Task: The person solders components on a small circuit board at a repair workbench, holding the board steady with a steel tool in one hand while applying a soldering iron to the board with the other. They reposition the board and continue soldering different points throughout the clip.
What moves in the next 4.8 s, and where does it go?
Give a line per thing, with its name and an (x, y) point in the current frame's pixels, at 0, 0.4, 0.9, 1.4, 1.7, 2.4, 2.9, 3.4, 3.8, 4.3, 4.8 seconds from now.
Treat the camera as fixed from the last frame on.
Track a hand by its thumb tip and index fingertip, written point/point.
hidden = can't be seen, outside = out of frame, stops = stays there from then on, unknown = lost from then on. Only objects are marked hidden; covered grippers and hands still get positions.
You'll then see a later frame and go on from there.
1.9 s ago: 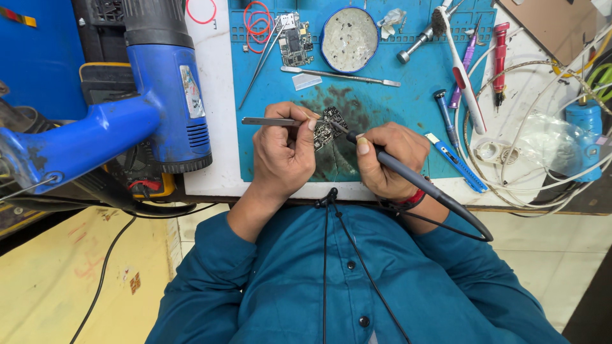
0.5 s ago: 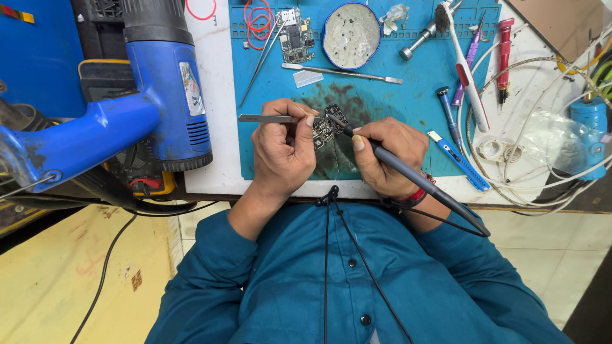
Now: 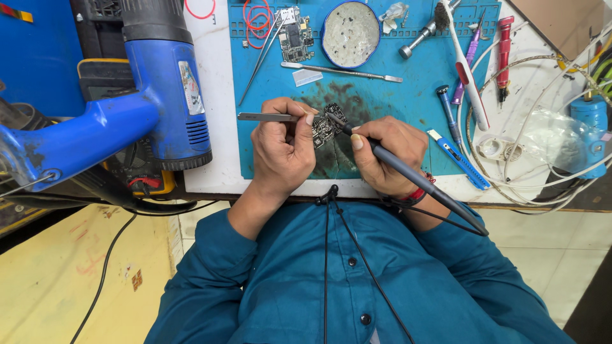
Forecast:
grey soldering iron: (400, 167) (402, 167) (402, 168) (401, 168) (401, 168) (400, 167) (401, 168) (399, 167) (386, 157) (338, 131) (348, 131)
flat steel tweezers: (278, 118) (278, 118) (278, 118) (278, 118) (278, 118) (277, 118) (277, 118) (277, 117) (268, 103) (244, 90) (253, 118)
small black circuit board: (327, 124) (327, 124) (327, 124) (327, 124) (327, 124) (327, 124) (327, 124) (327, 124) (325, 116) (324, 106) (328, 106)
left hand: (310, 113)/(298, 110) (310, 114)/(299, 110) (309, 114)/(298, 110) (309, 114)/(298, 111) (309, 113)/(298, 110) (309, 114)/(298, 110) (310, 114)/(297, 110) (310, 113)/(297, 109) (296, 97)/(285, 91) (272, 80)/(257, 75) (279, 110)/(272, 102)
right hand: (354, 132)/(361, 132) (356, 132)/(361, 131) (356, 133)/(363, 134) (355, 133)/(362, 133) (355, 133)/(361, 133) (353, 133)/(360, 132) (354, 132)/(360, 133) (355, 133)/(362, 134) (347, 116)/(352, 104) (322, 127)/(326, 88) (327, 124)/(337, 89)

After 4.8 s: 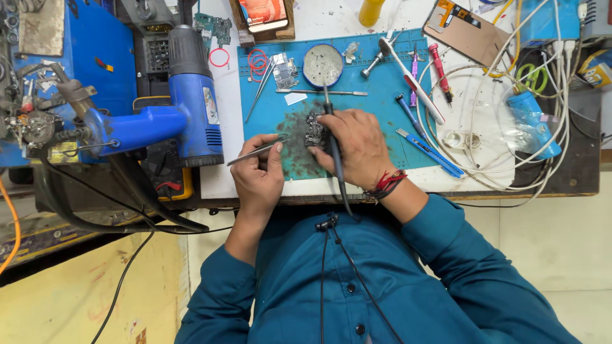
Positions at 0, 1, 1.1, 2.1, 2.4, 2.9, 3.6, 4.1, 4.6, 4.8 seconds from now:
grey soldering iron: (336, 153) (379, 168) (379, 169) (378, 189) (383, 182) (385, 173) stops
flat steel tweezers: (258, 151) (279, 143) (279, 145) stops
left hand: (278, 143)/(273, 138) (298, 139)/(291, 136) (299, 140)/(292, 138) (302, 144)/(292, 141) stops
right hand: (318, 150)/(322, 119) (346, 149)/(351, 152) (346, 150)/(353, 155) (340, 162)/(346, 165) (345, 155)/(349, 151) (346, 153)/(353, 156) stops

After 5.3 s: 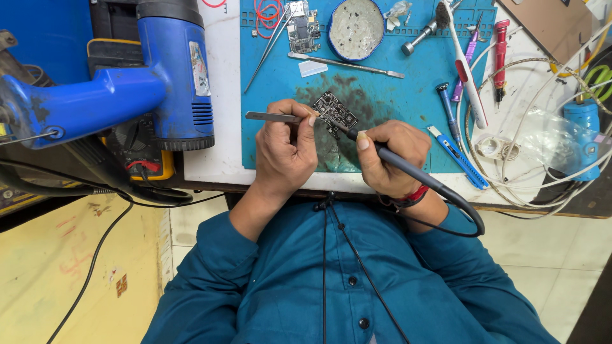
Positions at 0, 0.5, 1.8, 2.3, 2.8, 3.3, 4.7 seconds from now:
grey soldering iron: (404, 165) (402, 158) (401, 184) stops
left hand: (312, 115)/(302, 109) (313, 114)/(301, 109) (322, 114)/(317, 110) (321, 120)/(315, 114) stops
right hand: (359, 133)/(369, 141) (372, 121)/(373, 108) (366, 146)/(370, 147) stops

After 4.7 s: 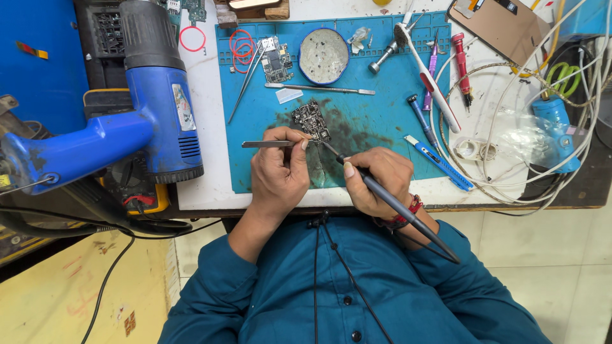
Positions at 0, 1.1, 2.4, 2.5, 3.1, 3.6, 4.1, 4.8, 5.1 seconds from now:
grey soldering iron: (384, 195) (386, 196) (383, 185) (393, 185) (387, 184) (384, 185) (387, 187) (335, 157) (337, 159)
flat steel tweezers: (278, 143) (278, 144) (277, 145) (278, 145) (278, 144) (278, 144) (278, 145) (249, 144) (255, 143)
small black circuit board: (311, 121) (311, 121) (311, 121) (311, 121) (311, 121) (311, 121) (311, 121) (308, 120) (309, 136)
left hand: (304, 140)/(295, 136) (304, 140)/(296, 136) (302, 139)/(294, 135) (302, 140)/(294, 136) (303, 139)/(294, 135) (303, 140)/(295, 136) (303, 139)/(295, 135) (271, 137)/(256, 132) (283, 136)/(271, 129)
right hand: (348, 164)/(352, 164) (350, 163)/(355, 164) (339, 160)/(354, 148) (341, 162)/(353, 150) (337, 159)/(349, 150) (333, 161)/(346, 151) (340, 157)/(350, 148) (310, 145)/(320, 113) (329, 152)/(320, 124)

